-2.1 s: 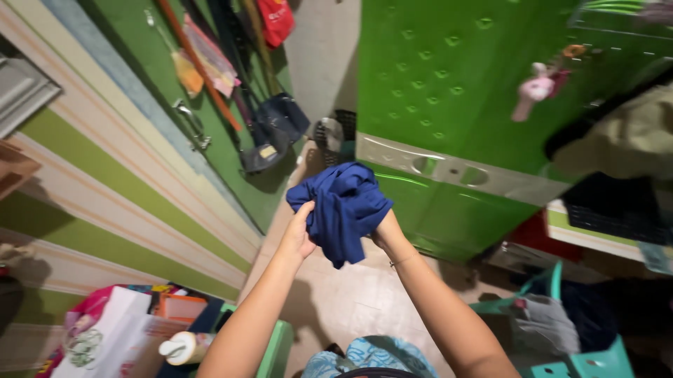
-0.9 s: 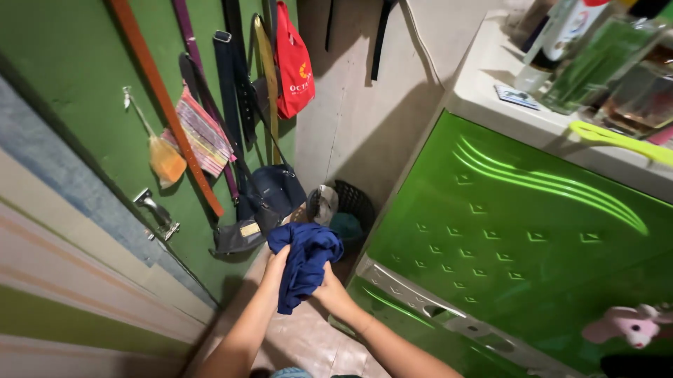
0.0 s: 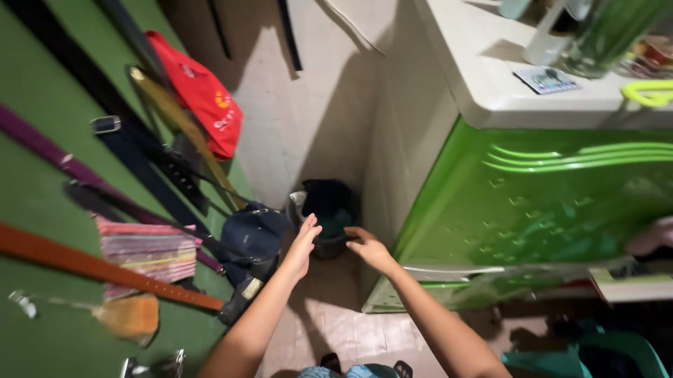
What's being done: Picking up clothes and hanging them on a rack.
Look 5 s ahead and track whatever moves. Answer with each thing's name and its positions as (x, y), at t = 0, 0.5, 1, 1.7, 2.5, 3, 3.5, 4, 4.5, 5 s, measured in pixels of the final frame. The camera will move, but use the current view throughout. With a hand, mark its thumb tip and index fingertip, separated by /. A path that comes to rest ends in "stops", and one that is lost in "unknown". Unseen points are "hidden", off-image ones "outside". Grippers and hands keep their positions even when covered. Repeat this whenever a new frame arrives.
left hand: (317, 228)/(313, 214) (386, 275)/(390, 278) (497, 312)/(507, 317) outside outside outside outside outside outside outside
right hand: (348, 243)/(346, 228) (406, 269)/(401, 258) (549, 334)/(540, 319) outside outside outside outside outside outside outside

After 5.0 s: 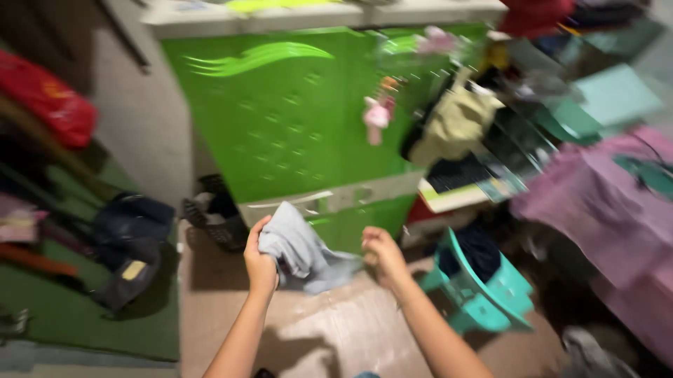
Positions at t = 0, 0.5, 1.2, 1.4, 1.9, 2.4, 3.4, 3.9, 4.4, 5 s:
light gray garment: (300, 252) (213, 252) (170, 236) (180, 199) (180, 179) (180, 179) hidden hidden hidden hidden
left hand: (273, 245)/(269, 219) (179, 246)/(198, 236) (126, 238)/(147, 231) (134, 215)/(147, 210) (139, 188)/(147, 182) (185, 214)/(194, 209) (387, 253)/(395, 251) (473, 276)/(478, 278) (501, 265)/(505, 268) (498, 248)/(502, 248)
right hand: (368, 243)/(367, 231) (224, 236)/(204, 246) (155, 208)/(144, 214) (168, 175)/(160, 177) (186, 164)/(186, 161) (201, 197)/(199, 193) (427, 256)/(424, 250) (523, 286)/(518, 280) (550, 297)/(547, 292) (523, 236)/(517, 234)

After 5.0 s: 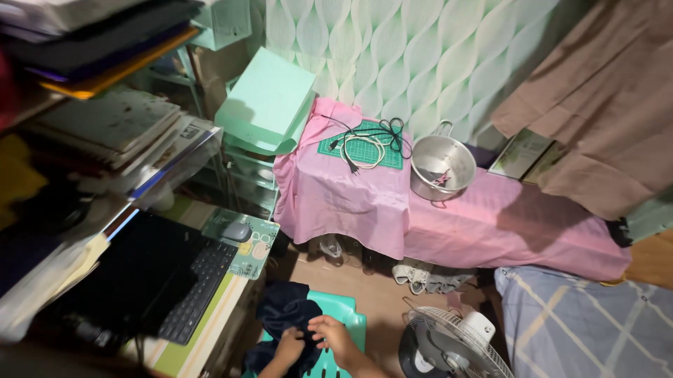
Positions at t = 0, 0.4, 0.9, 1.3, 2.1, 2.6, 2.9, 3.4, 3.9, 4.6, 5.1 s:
dark navy pants: (286, 323) (292, 322) (293, 331) (304, 303) (388, 320) (412, 357) (412, 320) (391, 351) (382, 335) (391, 344) (377, 377)
left hand: (307, 335)/(311, 325) (290, 326)/(295, 316) (301, 321)/(300, 315) (347, 291)/(356, 284) (369, 323)/(339, 285) (430, 359)/(409, 320) (425, 331)/(389, 299) (483, 358)/(474, 344) (414, 348)/(397, 326) outside/(430, 351) (413, 354)/(434, 354)
right hand: (317, 325)/(310, 322) (321, 318)/(317, 315) (322, 333)/(319, 332) (332, 319)/(343, 297) (457, 287)/(441, 277) (558, 315)/(461, 300) (531, 324)/(459, 301) (408, 335)/(389, 326) (417, 324)/(403, 311) (409, 343)/(398, 336) (405, 357)/(384, 360)

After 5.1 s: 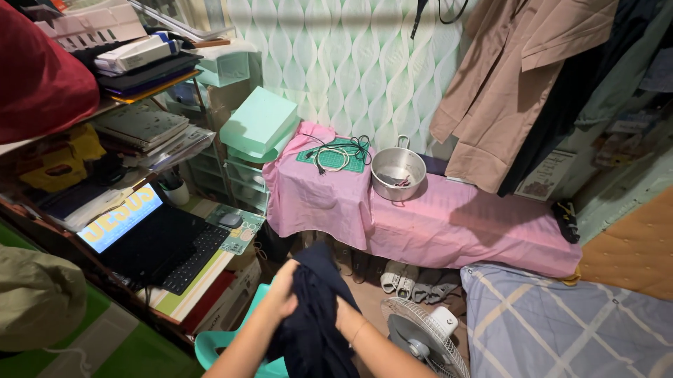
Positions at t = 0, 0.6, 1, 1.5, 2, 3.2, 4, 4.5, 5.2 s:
dark navy pants: (313, 315) (306, 261) (294, 266) (287, 264) (306, 281) (318, 277) (322, 282) (240, 313) outside
left hand: (306, 261)/(322, 265) (221, 225)/(236, 217) (278, 206)/(296, 208) (230, 219)/(248, 213) (279, 291)/(271, 250) (272, 244)/(254, 244) (326, 247)/(326, 232) (235, 293)/(235, 280) outside
right hand: (317, 280)/(302, 282) (397, 197)/(403, 182) (300, 261)/(303, 241) (346, 238)/(326, 209) (352, 217)/(355, 181) (377, 225)/(370, 228) (335, 250)/(330, 224) (255, 327)/(232, 299) outside

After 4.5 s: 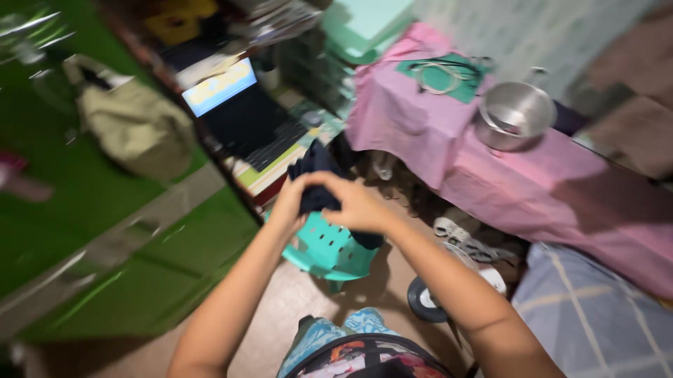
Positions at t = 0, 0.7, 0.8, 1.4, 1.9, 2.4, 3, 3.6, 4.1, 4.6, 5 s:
dark navy pants: (324, 189) (293, 260) (297, 258) (302, 252) (302, 252) hidden hidden hidden hidden hidden hidden
left hand: (310, 175)/(311, 164) (286, 266)/(277, 252) (293, 262)/(279, 246) (308, 224)/(309, 213) (384, 150)/(392, 140) (574, 10)/outside outside outside outside unknown
right hand: (324, 210)/(309, 177) (310, 278)/(299, 260) (311, 281)/(301, 269) (323, 229)/(316, 215) (442, 147)/(441, 122) (672, 2)/outside outside outside outside unknown

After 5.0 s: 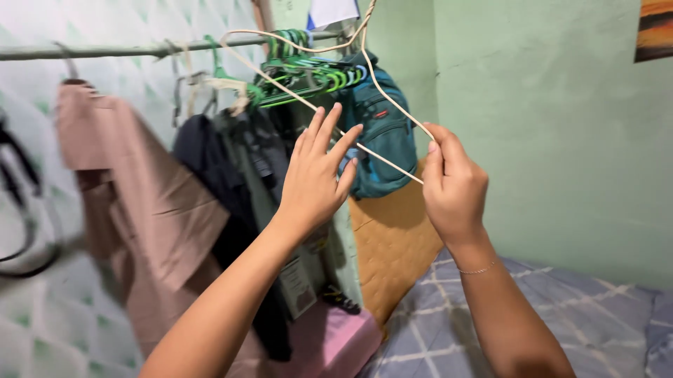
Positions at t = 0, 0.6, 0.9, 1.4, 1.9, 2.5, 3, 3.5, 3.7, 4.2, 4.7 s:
cream wire hanger: (352, 89) (324, 99) (301, 88) (293, 93) (311, 95) hidden hidden hidden hidden hidden hidden
black bra: (13, 184) (13, 184) (13, 184) (13, 184) (13, 184) (13, 184) outside outside outside hidden hidden
left hand: (352, 162)/(358, 126) (352, 150)/(346, 123) (329, 137)/(318, 103) (320, 148)/(315, 112) (270, 165)/(258, 119) outside outside outside outside unknown
right hand: (433, 141)/(427, 128) (358, 103)/(355, 98) (322, 90)/(319, 83) (306, 91)/(304, 84) (256, 111)/(252, 95) outside outside outside outside outside unknown

